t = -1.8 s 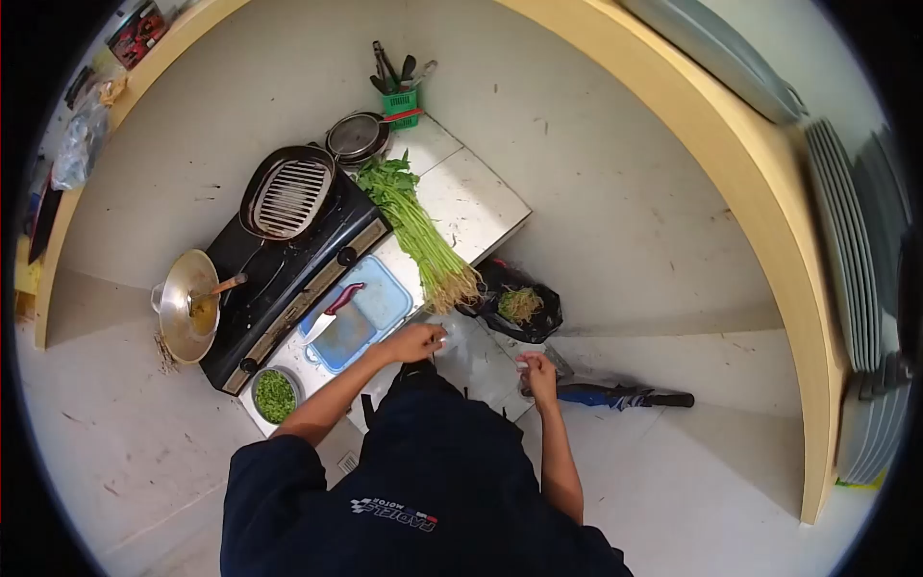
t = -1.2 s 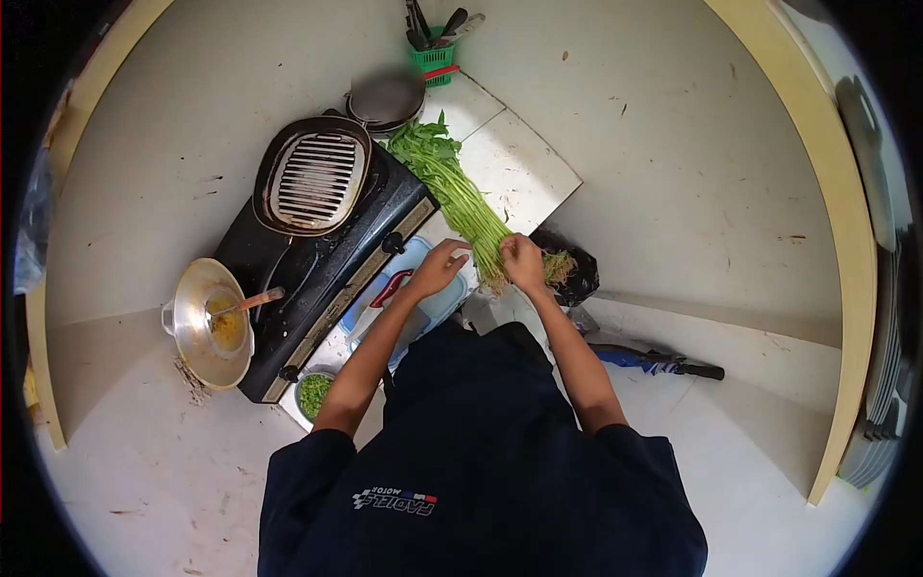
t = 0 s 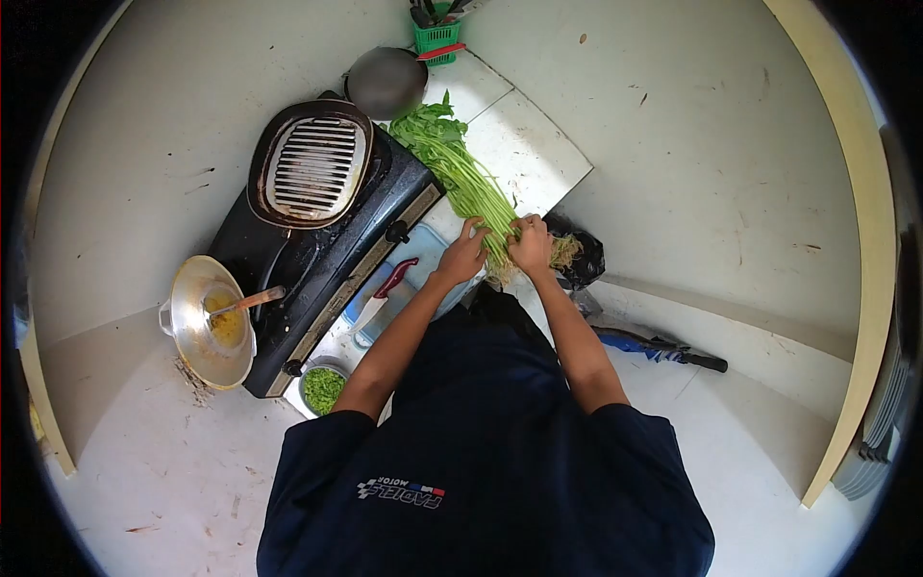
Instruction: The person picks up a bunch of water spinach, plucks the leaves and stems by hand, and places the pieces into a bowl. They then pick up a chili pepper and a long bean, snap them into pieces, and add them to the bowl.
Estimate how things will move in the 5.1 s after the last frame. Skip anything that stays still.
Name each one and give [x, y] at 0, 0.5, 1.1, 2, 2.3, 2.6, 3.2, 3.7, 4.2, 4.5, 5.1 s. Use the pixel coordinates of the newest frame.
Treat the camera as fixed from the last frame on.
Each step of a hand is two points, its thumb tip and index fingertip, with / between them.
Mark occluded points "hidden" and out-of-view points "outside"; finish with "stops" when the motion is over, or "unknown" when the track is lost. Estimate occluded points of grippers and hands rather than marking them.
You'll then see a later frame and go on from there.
left hand: [486, 252]/[489, 232] [494, 251]/[498, 230] [498, 250]/[500, 230] [492, 254]/[494, 230] [485, 256]/[490, 230] [485, 256]/[488, 229] [484, 254]/[487, 227] [489, 248]/[485, 228] [476, 198]/[479, 203] stops
right hand: [513, 237]/[516, 226] [512, 232]/[513, 226] [514, 233]/[516, 223] [498, 224]/[505, 219] [499, 225]/[503, 220] [498, 223]/[503, 216] [494, 222]/[502, 216] [494, 220]/[502, 217] [484, 235]/[477, 231] [505, 220]/[498, 221] [497, 206]/[491, 205]

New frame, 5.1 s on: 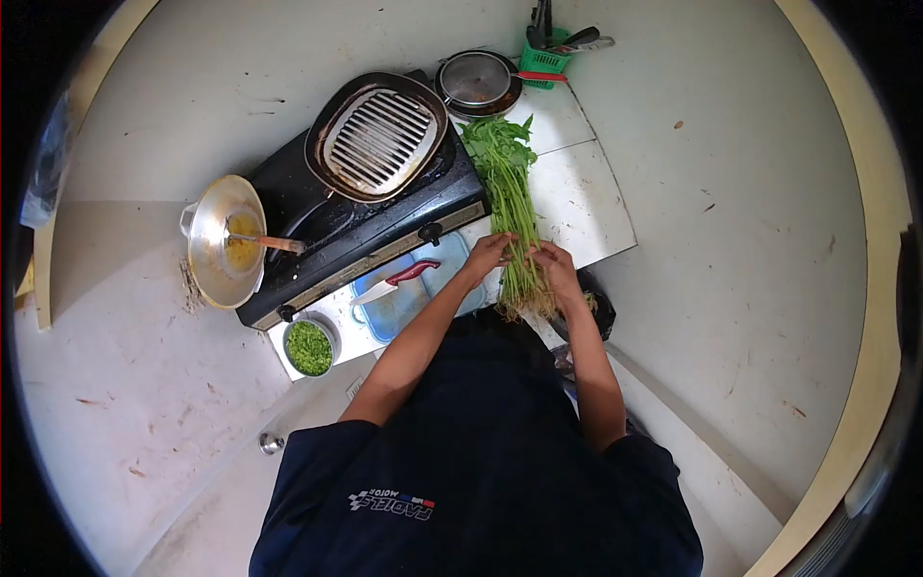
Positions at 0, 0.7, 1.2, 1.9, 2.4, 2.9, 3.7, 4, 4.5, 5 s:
bunch of water spinach: [512, 211] [515, 215] [515, 219] [515, 221] [516, 219] [515, 224] stops
left hand: [509, 233]/[515, 237] [509, 221]/[490, 212] [506, 211]/[515, 222] [508, 215]/[517, 212] [495, 214]/[503, 212] [486, 205]/[496, 208] [471, 203]/[481, 206] [477, 195]/[487, 200] [485, 206]/[497, 211] [487, 203]/[496, 208]
right hand: [532, 250]/[527, 246] [516, 265]/[515, 256] [506, 207]/[505, 202] [525, 203]/[523, 197] [514, 188]/[512, 187] [532, 181]/[525, 187] [540, 185]/[536, 187] [531, 202]/[525, 213] [512, 179]/[507, 182] [521, 178]/[517, 176]

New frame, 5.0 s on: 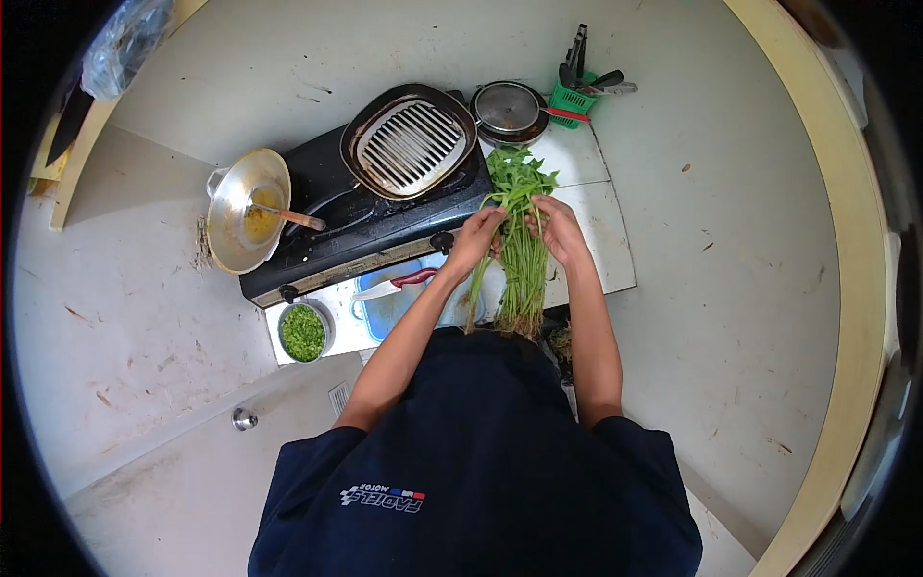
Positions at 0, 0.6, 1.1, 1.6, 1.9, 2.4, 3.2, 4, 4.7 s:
thick water spinach stalk: [490, 224] [491, 229] [491, 230] [491, 224] [483, 217] [509, 201] [509, 227] [511, 207] [507, 184]
left hand: [501, 215]/[508, 222] [498, 220]/[502, 222] [508, 231]/[507, 228] [503, 221]/[505, 220] [494, 208]/[495, 206] [521, 202]/[524, 200] [517, 214]/[522, 211] [520, 193]/[533, 190] [509, 167]/[532, 153]
right hand: [535, 198]/[532, 197] [530, 219]/[532, 213] [535, 211]/[536, 196] [570, 193]/[569, 184] [592, 197]/[594, 189] [527, 209]/[541, 196] [540, 205]/[538, 205] [532, 209]/[532, 215] [552, 214]/[554, 219]

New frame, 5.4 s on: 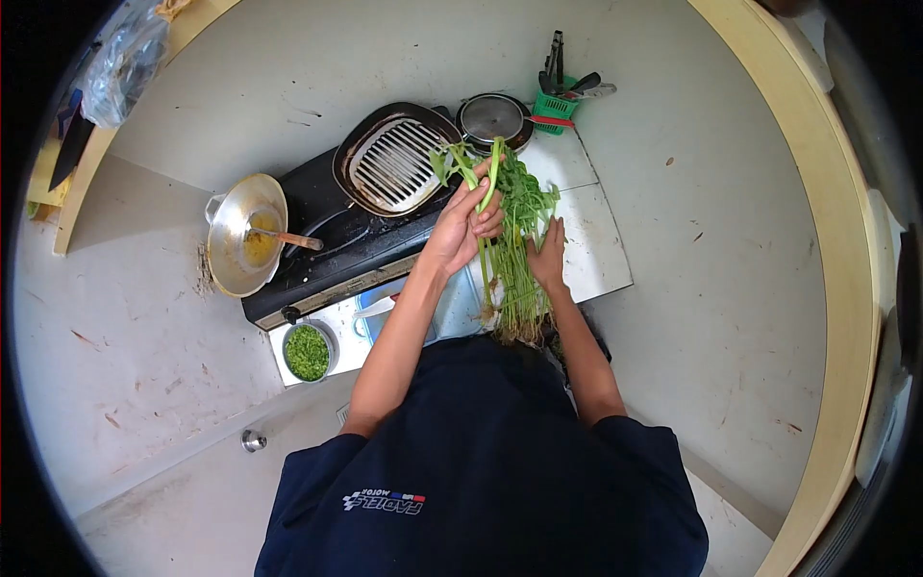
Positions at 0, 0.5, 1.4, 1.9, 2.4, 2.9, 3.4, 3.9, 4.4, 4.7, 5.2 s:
thick water spinach stalk: [486, 196] [475, 200] [429, 192] [373, 190] [341, 209] [294, 226] [370, 216] [413, 243] [339, 317] [298, 343] [302, 340]
thin water spinach stalk: [473, 185] [456, 203] [423, 203] [371, 203] [342, 223] [297, 244] [369, 226] [395, 248] [358, 315] [335, 331] [334, 329]
left hand: [486, 182]/[502, 160] [472, 200]/[474, 173] [419, 178]/[420, 147] [359, 179]/[364, 143] [325, 198]/[326, 161] [279, 219]/[276, 175] [356, 205]/[356, 168] [395, 250]/[387, 216] [325, 325]/[326, 325] [260, 348]/[261, 340] [268, 350]/[272, 342]
right hand: [529, 238]/[552, 218] [509, 284]/[511, 258] [491, 275]/[488, 268] [524, 284]/[516, 280] [535, 299]/[526, 294] [549, 296]/[545, 280] [535, 278]/[527, 255] [454, 298]/[449, 298] [432, 310]/[434, 311] [384, 317]/[388, 317] [371, 312]/[372, 306]

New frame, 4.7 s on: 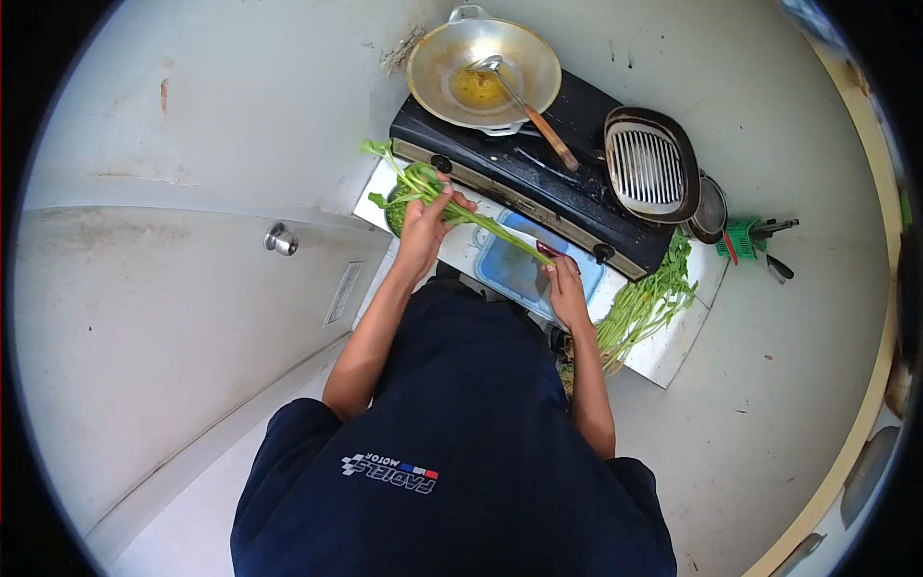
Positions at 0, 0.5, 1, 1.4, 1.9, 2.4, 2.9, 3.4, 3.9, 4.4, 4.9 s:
thick water spinach stalk: [469, 215] [439, 201] [434, 203] [431, 192] [461, 187] [448, 180] [450, 185] [449, 173] [485, 111] [540, 142] [636, 215]
thin water spinach stalk: [461, 218] [450, 210] [454, 221] [455, 217] [469, 227] [477, 230] [470, 226] [475, 229] [440, 210] stops
left hand: [448, 189]/[450, 180] [402, 179]/[410, 176] [402, 186]/[405, 182] [395, 184]/[395, 178] [398, 189]/[386, 177] [398, 192]/[394, 173] [401, 187]/[397, 171] [396, 199]/[384, 187] [468, 213]/[493, 190] [553, 190]/[563, 173] [616, 252]/[625, 244]
right hand: [552, 267]/[550, 267] [523, 241]/[526, 237] [494, 237]/[495, 227] [483, 217]/[484, 210] [493, 202]/[496, 195] [492, 193]/[496, 184] [495, 198]/[499, 192] [512, 206]/[517, 198] [515, 202]/[520, 192] [547, 249]/[549, 233] [624, 265]/[629, 254]

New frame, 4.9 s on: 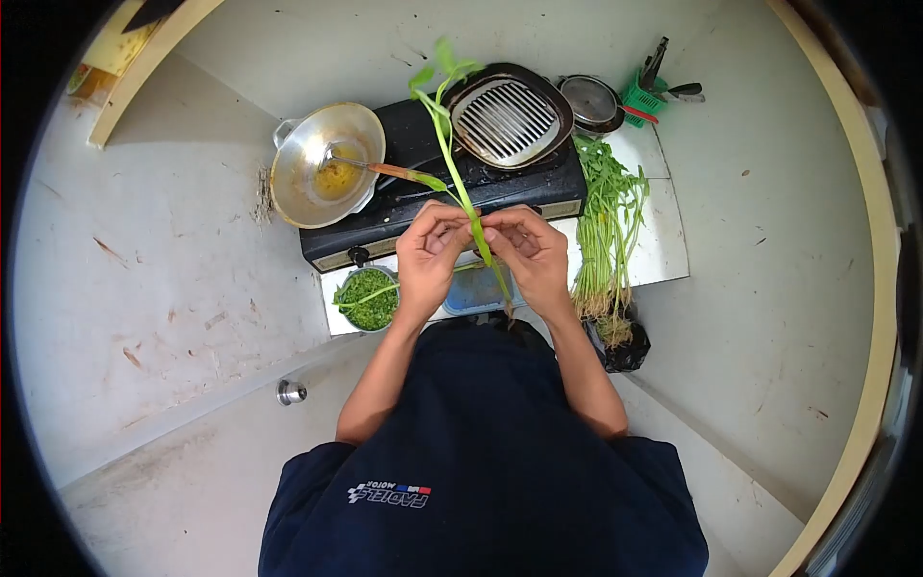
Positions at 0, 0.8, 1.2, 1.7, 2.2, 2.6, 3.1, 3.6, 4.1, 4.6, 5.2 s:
thick water spinach stalk: [460, 188] [522, 207] [537, 197] [530, 194] [537, 180] [479, 178] [473, 197] [472, 210] [491, 200] [525, 200] [526, 201]
small water spinach leaf: hidden hidden hidden hidden [570, 254] [588, 230] [555, 246] [548, 240] hidden hidden hidden
left hand: [472, 230]/[471, 218] [539, 240]/[529, 212] [553, 231]/[545, 199] [541, 225]/[533, 188] [553, 217]/[545, 183] [496, 203]/[485, 172] [487, 220]/[480, 195] [470, 217]/[477, 202] [493, 223]/[490, 209] [522, 232]/[517, 216] [517, 210]/[523, 208]
right hand: [486, 234]/[484, 221] [552, 256]/[547, 250] [565, 253]/[562, 249] [555, 245]/[551, 231] [568, 233]/[567, 226] [595, 232]/[594, 227] [552, 244]/[551, 242] [550, 262]/[554, 260] [547, 241]/[548, 237] [526, 219]/[525, 209] [535, 228]/[537, 224]

